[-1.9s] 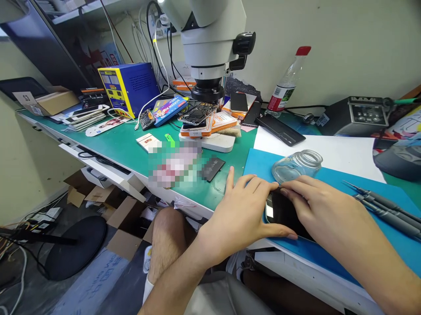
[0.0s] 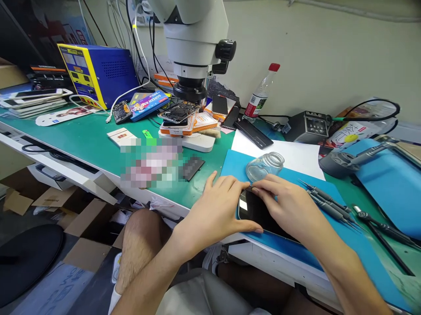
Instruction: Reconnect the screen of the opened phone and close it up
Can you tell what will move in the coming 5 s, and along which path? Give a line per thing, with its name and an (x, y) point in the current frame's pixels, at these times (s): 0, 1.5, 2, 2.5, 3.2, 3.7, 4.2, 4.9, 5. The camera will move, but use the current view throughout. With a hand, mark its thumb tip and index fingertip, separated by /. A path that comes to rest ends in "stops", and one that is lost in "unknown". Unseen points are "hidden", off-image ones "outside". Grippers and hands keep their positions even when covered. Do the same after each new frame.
black smartphone: (263, 214) (265, 215) (268, 217) (271, 218) (275, 220) stops
thin metal razor blade: (253, 187) (258, 191) (263, 194) (269, 197) (278, 200) stops
right hand: (257, 185)/(251, 192) (267, 193)/(260, 194) (271, 195)/(264, 197) (278, 197)/(273, 198) (285, 199)/(279, 200) (287, 202)/(281, 202) (287, 201)/(281, 204) stops

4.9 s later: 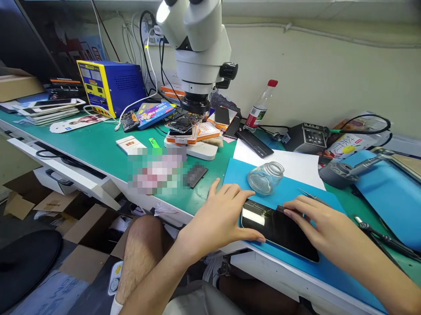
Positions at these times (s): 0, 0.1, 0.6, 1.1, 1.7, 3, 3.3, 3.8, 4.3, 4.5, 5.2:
black smartphone: (277, 229) (278, 229) (274, 228) (276, 229) (273, 231) (270, 230) (271, 229) (272, 230) (269, 230) (265, 228) (264, 229)
thin metal razor blade: (280, 209) (280, 209) (277, 209) (277, 209) (273, 209) (263, 205) (262, 205) (261, 205) (259, 204) stops
left hand: (273, 240)/(258, 197) (273, 241)/(257, 197) (267, 241)/(258, 197) (265, 240)/(258, 196) (256, 235)/(257, 200) (256, 235)/(257, 200) (257, 236)/(258, 200) (257, 236)/(259, 200) (255, 234)/(258, 200) (255, 234)/(257, 200) (257, 237)/(254, 200)
right hand: (284, 207)/(280, 211) (285, 207)/(280, 211) (284, 210)/(276, 210) (282, 207)/(276, 209) (278, 209)/(271, 213) (271, 205)/(262, 208) (268, 203)/(261, 208) (267, 203)/(259, 206) (265, 204)/(258, 208) stops

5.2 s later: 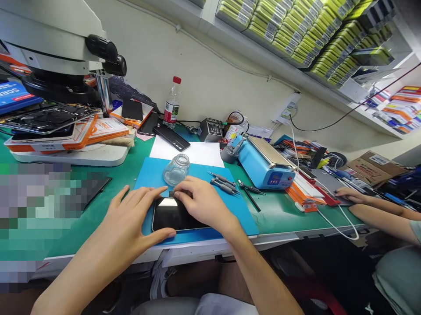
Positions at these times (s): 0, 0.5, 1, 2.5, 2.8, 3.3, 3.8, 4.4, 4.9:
black smartphone: (178, 214) (178, 215) (180, 214) (171, 210) (176, 193) (180, 183) (183, 209) (184, 209) (179, 207)
thin metal razor blade: (172, 194) (171, 194) (171, 193) (215, 192) (212, 193) (211, 192) (211, 190) (206, 189) (167, 188)
left hand: (173, 225)/(167, 191) (173, 225)/(167, 192) (170, 224)/(169, 189) (159, 225)/(142, 189) (168, 192)/(150, 171) (176, 179)/(166, 165) (185, 191)/(196, 189) (165, 235)/(153, 193) (162, 226)/(158, 192)
right hand: (176, 192)/(171, 197) (176, 192)/(171, 197) (175, 192)/(171, 197) (219, 190)/(211, 193) (217, 193)/(210, 196) (215, 191)/(209, 192) (215, 190)/(209, 188) (210, 189)/(205, 189) (171, 186)/(167, 189)

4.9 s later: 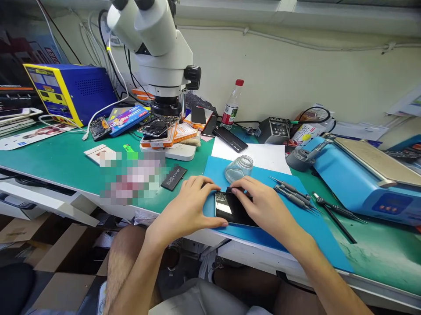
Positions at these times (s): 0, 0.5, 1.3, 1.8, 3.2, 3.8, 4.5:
thin metal razor blade: (230, 190) (227, 189) (228, 190) (229, 189) (236, 193) (239, 196) (241, 195)
right hand: (234, 188)/(229, 190) (233, 187)/(229, 189) (233, 188)/(230, 190) (233, 186)/(230, 191) (238, 190)/(235, 196) (249, 196)/(241, 197) (244, 193)/(240, 199)

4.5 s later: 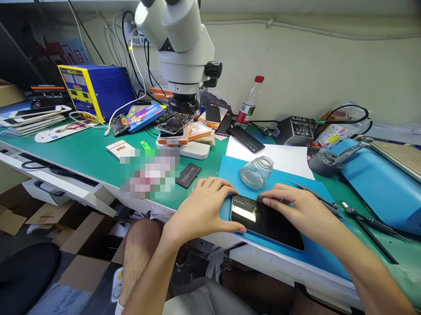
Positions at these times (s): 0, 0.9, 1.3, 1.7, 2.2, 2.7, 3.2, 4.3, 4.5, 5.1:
black smartphone: (265, 222) (265, 222) (265, 223) (266, 223) (265, 223) (265, 222) (264, 219) (269, 212) (275, 219) (264, 217)
thin metal razor blade: (260, 199) (265, 200) (273, 204) (274, 204) (277, 205) (287, 205) (297, 206) stops
left hand: (247, 232)/(239, 196) (244, 231)/(238, 198) (245, 230)/(239, 197) (244, 228)/(238, 197) (244, 230)/(238, 197) (241, 224)/(241, 191) (233, 210)/(233, 188) (286, 230)/(261, 212) (285, 239)/(271, 214) (251, 227)/(262, 201)
right hand: (262, 196)/(257, 202) (268, 198)/(263, 205) (279, 202)/(271, 206) (274, 200)/(271, 208) (280, 204)/(274, 207) (298, 202)/(291, 189) (275, 237)/(286, 207) (307, 295)/(296, 261) (333, 269)/(306, 255) (308, 211)/(288, 201)

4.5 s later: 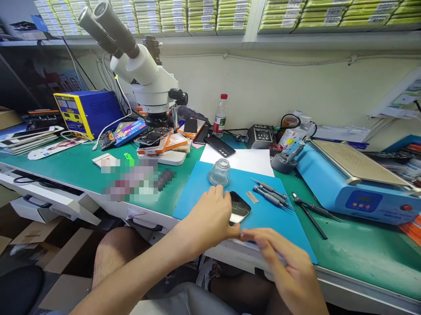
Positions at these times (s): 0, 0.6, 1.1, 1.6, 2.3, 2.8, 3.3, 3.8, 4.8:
black smartphone: (230, 208) (220, 206) (217, 205) (218, 203) (216, 198) (215, 198) (214, 197) (211, 196) (207, 195)
gray precision screwdriver: (270, 198) (270, 198) (270, 198) (270, 198) (270, 198) (270, 198) (270, 198) (270, 191) (218, 180)
left hand: (237, 223)/(229, 205) (210, 216)/(220, 194) (197, 210)/(207, 200) (204, 183)/(204, 187) (201, 177)/(202, 172) (197, 171)/(196, 162) (196, 171)/(195, 164) (195, 170)/(195, 166) (200, 190)/(199, 162)
right hand: (257, 236)/(244, 230) (248, 196)/(243, 192) (246, 197)/(241, 193) (248, 195)/(242, 191) (250, 194)/(244, 190) (286, 192)/(278, 190) (261, 192)/(260, 192) (264, 190)/(266, 189) (212, 181)/(218, 163)

